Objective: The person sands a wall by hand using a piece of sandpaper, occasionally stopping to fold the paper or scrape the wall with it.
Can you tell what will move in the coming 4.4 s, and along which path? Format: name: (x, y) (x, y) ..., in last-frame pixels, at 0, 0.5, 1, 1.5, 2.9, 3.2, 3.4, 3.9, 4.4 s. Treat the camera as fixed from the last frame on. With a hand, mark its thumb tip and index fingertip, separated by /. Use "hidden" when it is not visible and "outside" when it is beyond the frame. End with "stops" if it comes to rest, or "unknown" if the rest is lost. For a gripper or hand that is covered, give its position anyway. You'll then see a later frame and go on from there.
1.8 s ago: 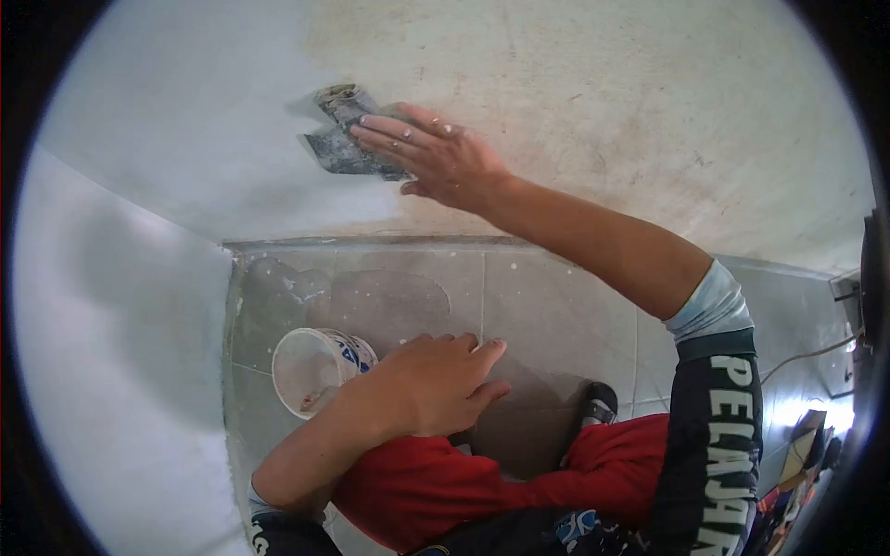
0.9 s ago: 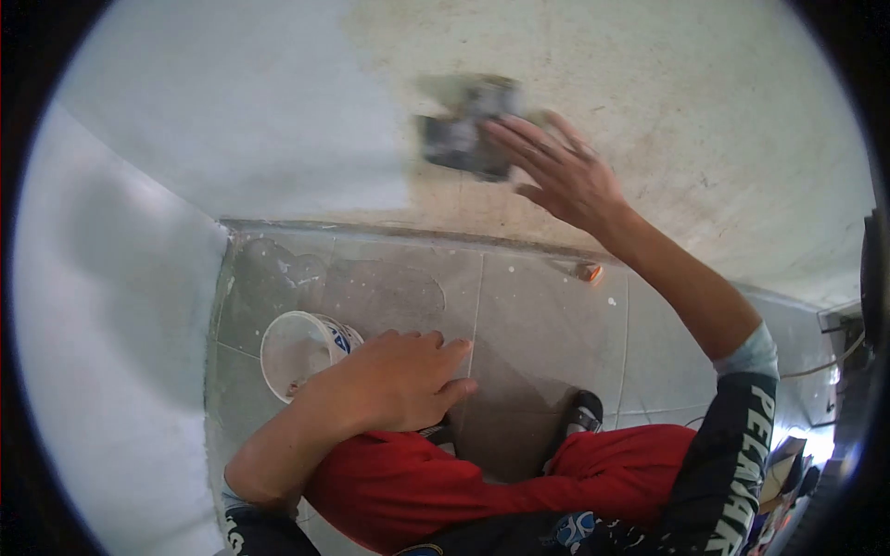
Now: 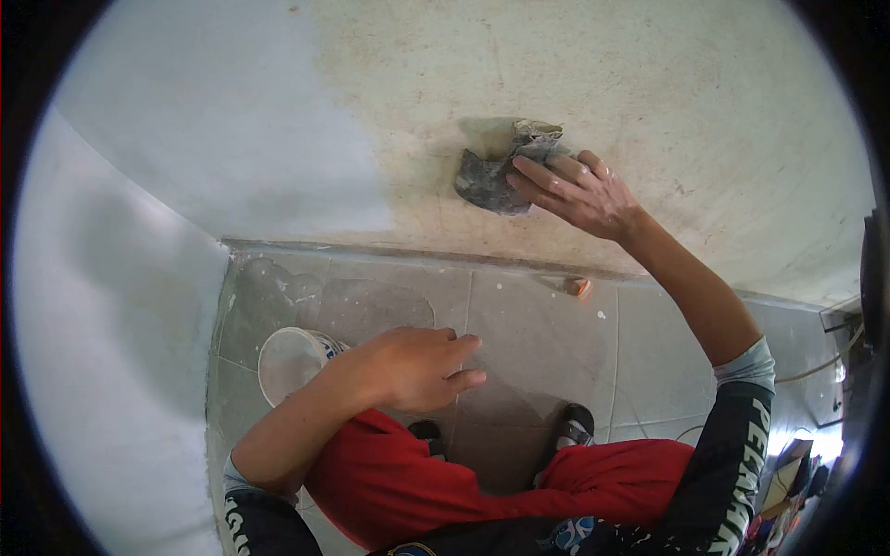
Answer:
worn dark gray sandpaper: (506, 172) (498, 164) (489, 217) (506, 249) (544, 165) (589, 153) (594, 156) (418, 147) (415, 156)
left hand: (476, 373)/(464, 345) (486, 367)/(471, 337) (472, 313)/(453, 284) (486, 277)/(484, 258) (461, 256)/(451, 250) (460, 256)/(453, 250) (454, 257)/(445, 248) (421, 263)/(421, 254) (474, 257)/(469, 240)
right hand: (548, 191)/(513, 177) (549, 175)/(516, 159) (530, 206)/(543, 220) (525, 229)/(531, 253) (569, 189)/(555, 153) (596, 161)/(568, 131) (564, 188)/(563, 144) (437, 186)/(390, 148) (437, 196)/(393, 155)

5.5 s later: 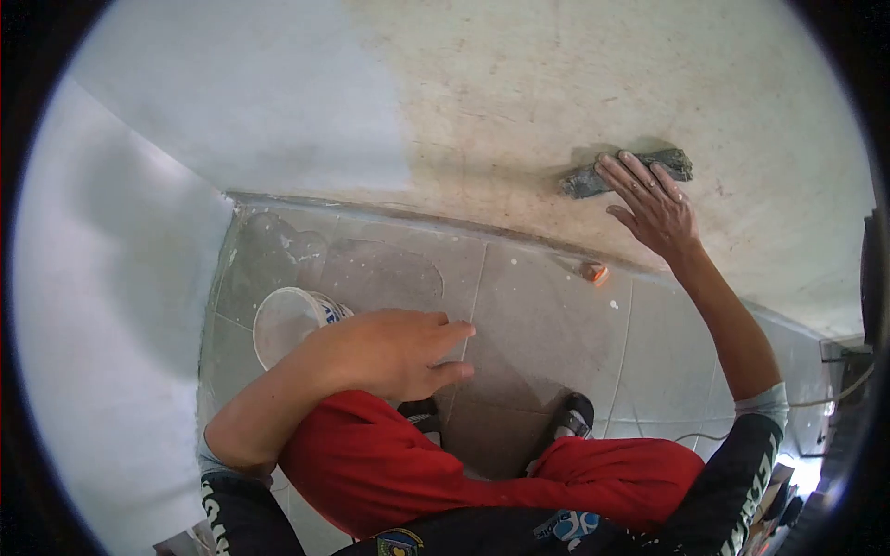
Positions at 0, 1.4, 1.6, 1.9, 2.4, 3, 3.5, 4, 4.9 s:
worn dark gray sandpaper: (623, 172) (619, 207) (522, 170) (488, 169) (449, 168) (484, 182) (611, 223) (514, 192) (585, 215)
left hand: (468, 367)/(461, 326) (445, 376)/(442, 337) (461, 360)/(456, 320) (462, 360)/(463, 317) (469, 350)/(468, 311) (437, 354)/(432, 314) (434, 349)/(432, 311) (464, 357)/(470, 314) (430, 349)/(424, 310)
right hand: (598, 208)/(587, 162) (610, 233)/(590, 199) (522, 205)/(487, 169) (499, 204)/(464, 172) (467, 209)/(431, 170) (495, 207)/(456, 184) (598, 228)/(569, 219) (525, 202)/(491, 194) (575, 238)/(550, 212)

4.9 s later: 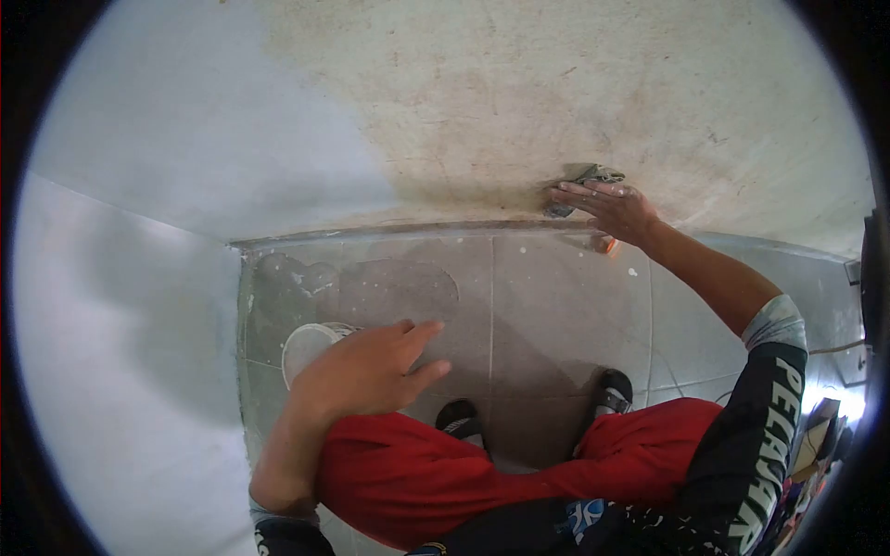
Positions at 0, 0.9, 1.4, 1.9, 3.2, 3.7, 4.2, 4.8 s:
worn dark gray sandpaper: (581, 190) (462, 181) (559, 183) (485, 173) (555, 292) (551, 285) stops
left hand: (441, 367)/(431, 327) (484, 364)/(473, 325) (440, 366)/(430, 329) (476, 380)/(466, 334) (538, 288)/(538, 271) (529, 280)/(535, 260) (527, 280)/(532, 264) unknown
right hand: (577, 216)/(544, 196) (478, 211)/(433, 188) (560, 223)/(522, 193) (507, 204)/(464, 195) (575, 275)/(559, 275) (586, 278)/(574, 279) (576, 280)/(571, 283) (578, 281)/(573, 282)

